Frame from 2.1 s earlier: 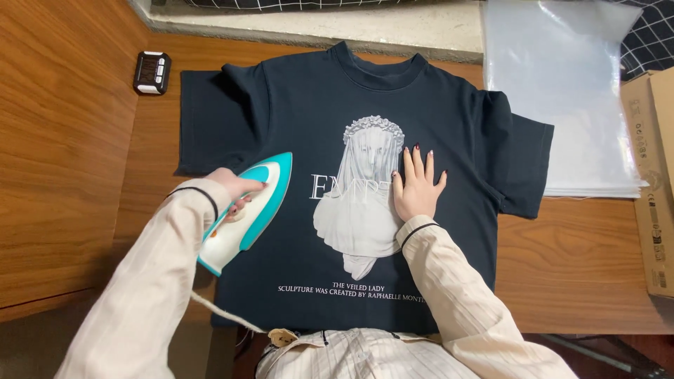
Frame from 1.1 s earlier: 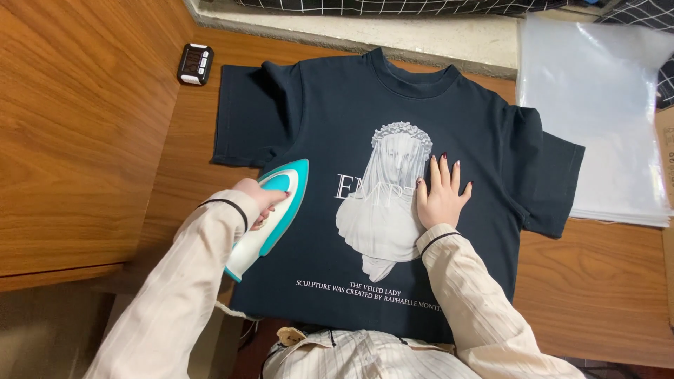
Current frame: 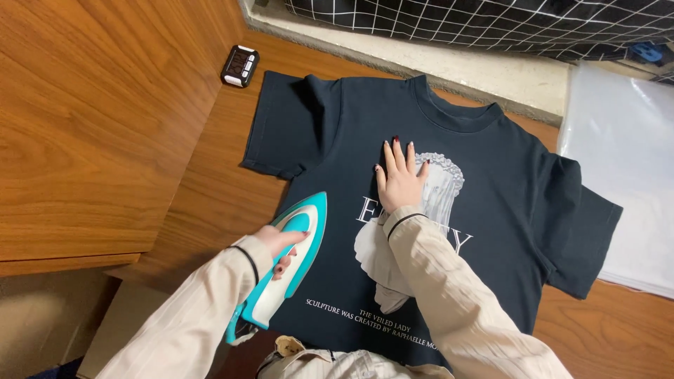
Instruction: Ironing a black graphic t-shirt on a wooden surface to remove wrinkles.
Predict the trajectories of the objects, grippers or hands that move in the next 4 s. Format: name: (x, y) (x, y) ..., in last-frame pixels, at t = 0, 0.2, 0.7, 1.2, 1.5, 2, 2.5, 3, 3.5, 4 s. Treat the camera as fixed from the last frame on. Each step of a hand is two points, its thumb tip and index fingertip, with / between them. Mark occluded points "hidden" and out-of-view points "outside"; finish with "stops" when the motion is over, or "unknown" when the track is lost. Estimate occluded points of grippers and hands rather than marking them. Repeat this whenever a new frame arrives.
teal and white iron: (284, 261) (285, 255) (283, 251) (284, 232) (269, 255) (287, 245) (254, 311) (287, 252) (252, 312) (266, 267)
left hand: (307, 235)/(294, 255) (306, 229)/(296, 248) (301, 220)/(292, 239) (303, 206)/(296, 224) (286, 230)/(279, 249) (308, 216)/(301, 237) (277, 284)/(269, 308) (309, 220)/(301, 239) (283, 282)/(270, 302) (297, 242)/(284, 255)
right hand: (378, 167)/(386, 144) (376, 167)/(384, 143) (375, 168)/(383, 145) (323, 156)/(323, 131) (318, 145)/(321, 119) (316, 143)/(319, 116) (316, 142)/(320, 115) (331, 181)/(341, 154) (331, 196)/(340, 168) (371, 242)/(389, 217)

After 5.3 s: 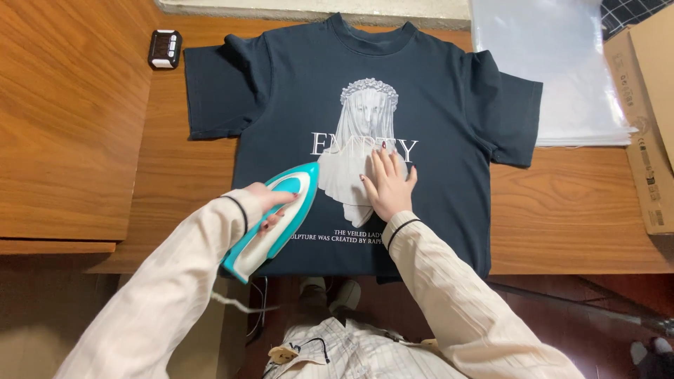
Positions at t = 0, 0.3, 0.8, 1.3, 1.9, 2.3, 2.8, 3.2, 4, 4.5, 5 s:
teal and white iron: (273, 219) (297, 213) (261, 216) (282, 213) (316, 197) (234, 185) (320, 186) (234, 175) (233, 175) (326, 197) (261, 184)
left hand: (297, 200)/(280, 214) (316, 190)/(302, 203) (285, 197)/(266, 210) (302, 184)/(286, 197) (351, 187)/(331, 195) (257, 167)/(237, 178) (349, 177)/(333, 182) (260, 161)/(240, 170) (259, 161)/(240, 172) (355, 195)/(337, 200) (288, 183)/(267, 189)
right hand: (361, 175)/(372, 152) (381, 188)/(395, 164) (385, 186)/(395, 163) (387, 188)/(396, 165) (386, 185)/(394, 162) (385, 185)/(394, 162) (389, 184)/(397, 161) (388, 184)/(397, 161) (398, 184)/(404, 163) (403, 189)/(410, 169) (402, 190)/(411, 169)

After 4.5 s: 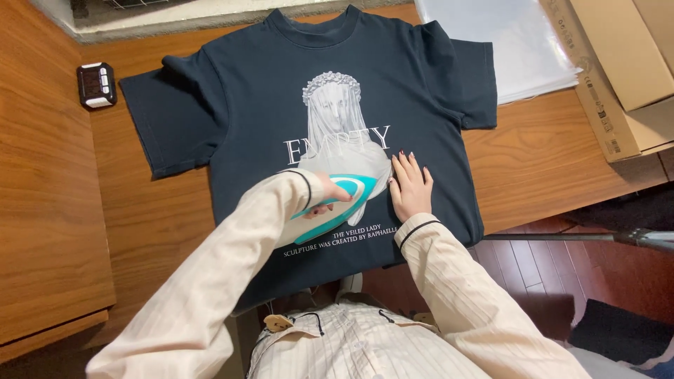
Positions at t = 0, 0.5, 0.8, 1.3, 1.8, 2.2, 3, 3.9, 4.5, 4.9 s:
teal and white iron: (321, 208) (252, 214) (327, 225) (255, 230) (313, 229) (245, 237) (263, 252) (294, 258) (264, 273) (340, 252)
left hand: (350, 200)/(332, 208) (280, 206)/(260, 217) (357, 221)/(337, 230) (281, 220)/(263, 231) (343, 223)/(323, 232) (274, 233)/(254, 245) (289, 250)/(268, 261) (322, 265)/(303, 275) (290, 276)/(263, 288) (339, 266)/(319, 275)
right hand: (391, 179)/(393, 158) (390, 180)/(394, 158) (404, 182)/(412, 159) stops

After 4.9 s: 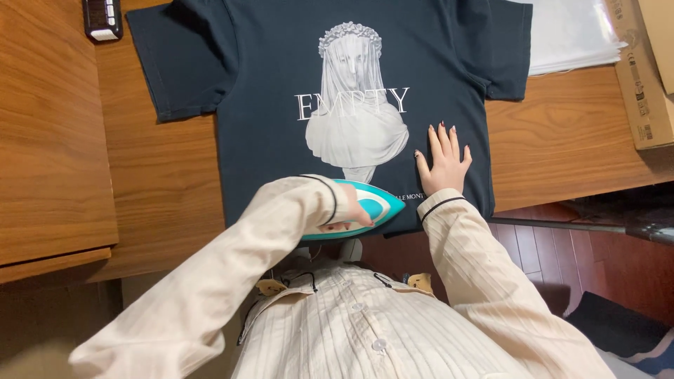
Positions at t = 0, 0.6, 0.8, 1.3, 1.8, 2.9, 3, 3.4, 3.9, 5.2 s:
teal and white iron: (342, 212) (263, 224) (328, 216) (251, 226) (342, 213) (291, 208) (261, 213) (326, 194) (251, 211) (339, 198)
left hand: (340, 226)/(320, 232) (289, 233)/(265, 241) (356, 231)/(333, 236) (270, 228)/(247, 238) (374, 218)/(357, 223) (315, 200)/(296, 210) (284, 202)/(263, 215) (354, 203)/(334, 213) (273, 197)/(251, 211) (363, 191)/(347, 203)

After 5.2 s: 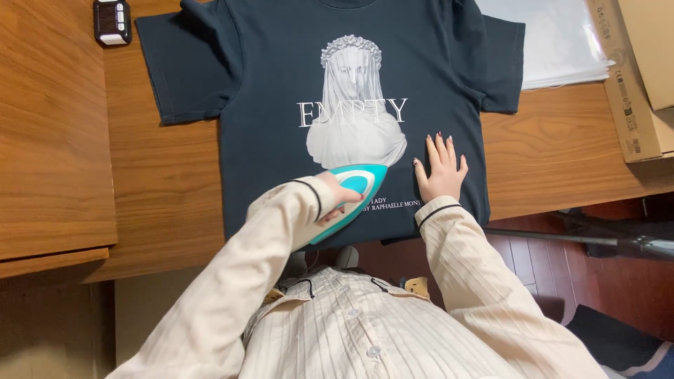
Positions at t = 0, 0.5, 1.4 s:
teal and white iron: (335, 204) (245, 209) (250, 203)
left hand: (358, 198)/(343, 210) (266, 188)/(249, 204) (265, 172)/(245, 187)

